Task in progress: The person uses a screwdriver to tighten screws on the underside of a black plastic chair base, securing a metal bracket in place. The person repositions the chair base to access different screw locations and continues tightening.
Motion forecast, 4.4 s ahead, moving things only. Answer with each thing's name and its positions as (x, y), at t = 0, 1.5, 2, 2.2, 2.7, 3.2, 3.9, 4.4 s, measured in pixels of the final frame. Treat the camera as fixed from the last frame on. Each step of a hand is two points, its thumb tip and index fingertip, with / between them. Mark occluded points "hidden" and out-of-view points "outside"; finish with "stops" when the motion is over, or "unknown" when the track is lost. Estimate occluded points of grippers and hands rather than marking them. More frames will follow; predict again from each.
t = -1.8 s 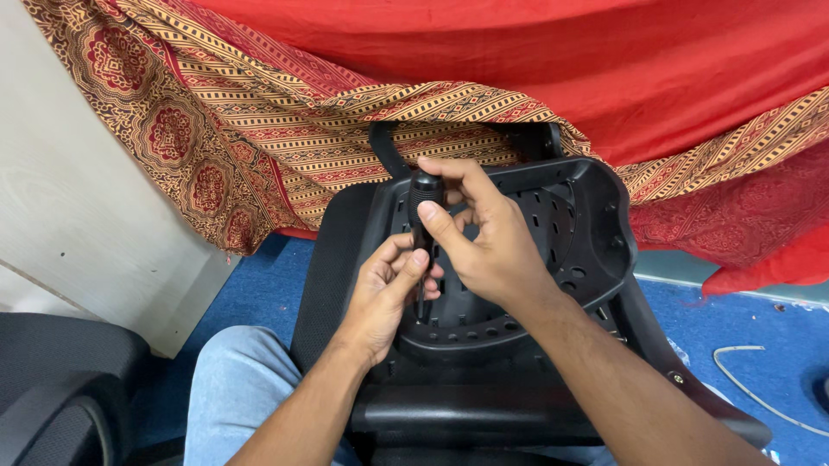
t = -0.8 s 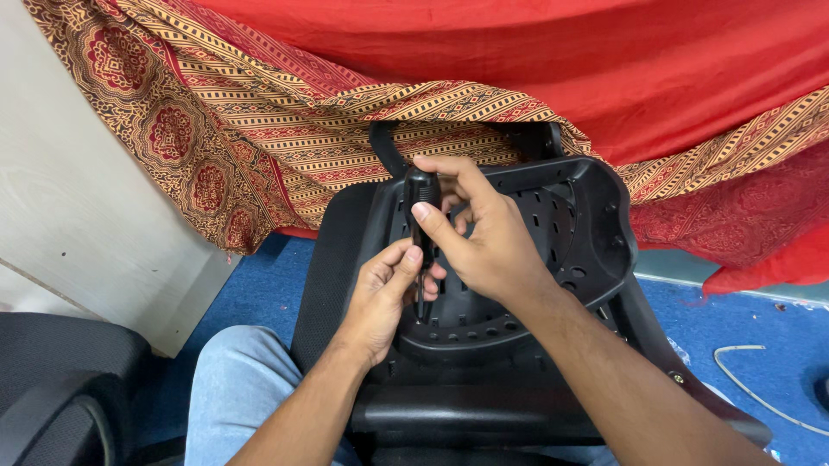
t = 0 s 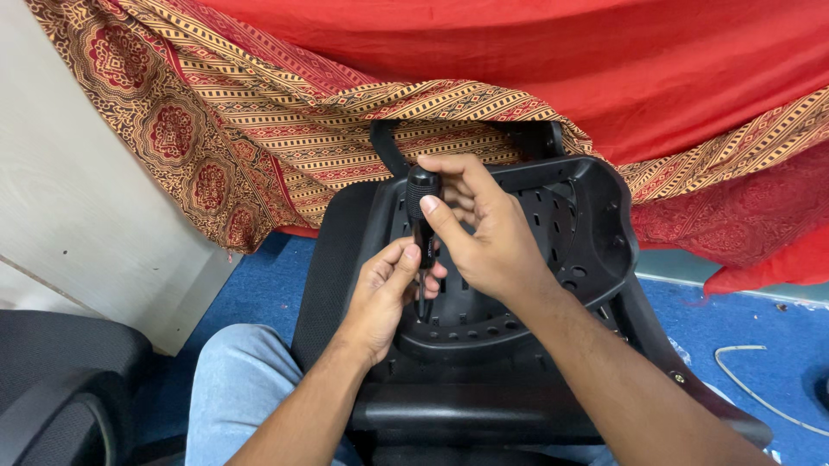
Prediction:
left hand: (416, 245)/(438, 248) (421, 247)/(444, 246) (427, 247)/(441, 240) (419, 244)/(443, 247) (425, 247)/(444, 243) (421, 246)/(443, 246) (435, 251)/(445, 245) (420, 247)/(437, 241)
right hand: (425, 201)/(419, 165) (430, 202)/(425, 166) (414, 214)/(420, 159) (431, 205)/(422, 158) (420, 205)/(436, 161) (424, 205)/(442, 166) (420, 202)/(443, 167) (418, 191)/(429, 160)

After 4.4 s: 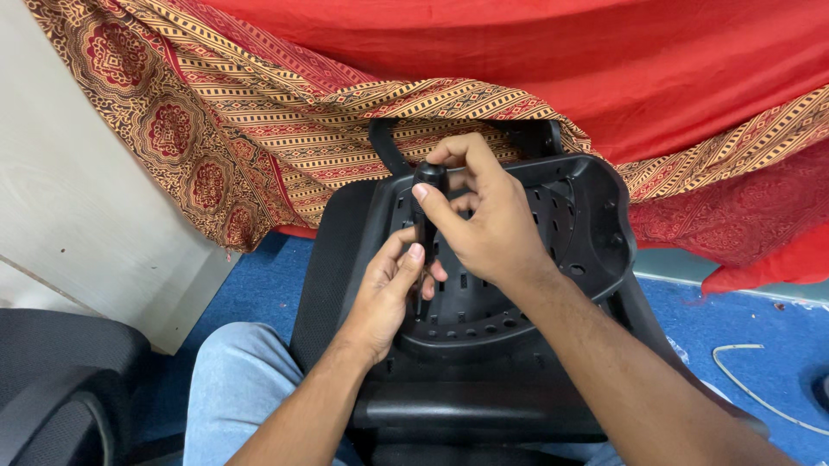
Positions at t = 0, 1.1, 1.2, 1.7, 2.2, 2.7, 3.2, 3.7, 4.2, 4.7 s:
black-handled screwdriver: (425, 234) (428, 239) (433, 239) (519, 213) (539, 230) (536, 243) (541, 239) (548, 236) stops
left hand: (420, 246)/(436, 239) (430, 250)/(440, 236) (434, 250)/(444, 234) (405, 244)/(409, 234) (429, 303)/(389, 276) (434, 314)/(403, 270) (436, 306)/(391, 266) (458, 314)/(472, 287) (476, 321)/(468, 309) (469, 305)/(462, 309)
right hand: (418, 189)/(430, 158) (428, 219)/(426, 155) (434, 220)/(436, 156) (527, 183)/(564, 120) (556, 201)/(581, 166) (540, 213)/(561, 172) (552, 204)/(577, 163) (581, 195)/(589, 179) (583, 194)/(584, 184) (589, 192)/(590, 183)

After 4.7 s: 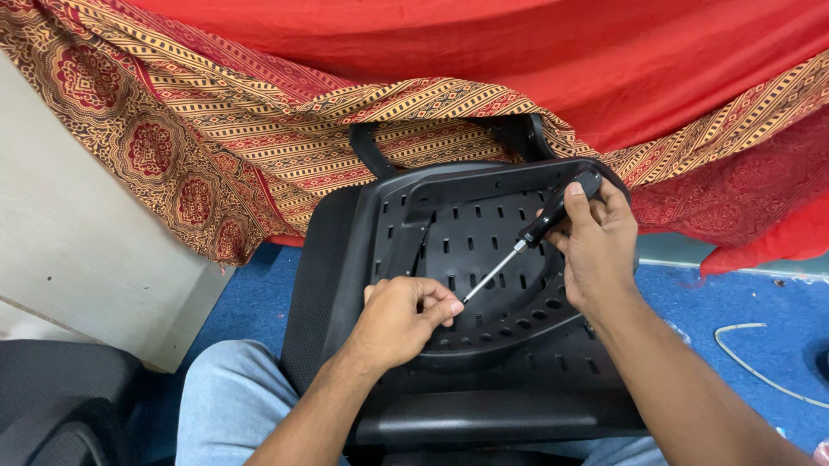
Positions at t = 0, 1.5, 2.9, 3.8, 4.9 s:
black-handled screwdriver: (536, 230) (531, 220) (537, 235) (527, 235) (520, 236)
small metal screw: (461, 304) (510, 311) (506, 314) (503, 316) hidden
left hand: (459, 308)/(453, 312) (511, 310)/(516, 293) (493, 329)/(509, 305) (493, 329)/(509, 317) (507, 299)/(509, 269)
right hand: (573, 186)/(574, 177) (533, 178)/(561, 137) (548, 203)/(576, 142) (544, 205)/(555, 157) (512, 202)/(540, 153)

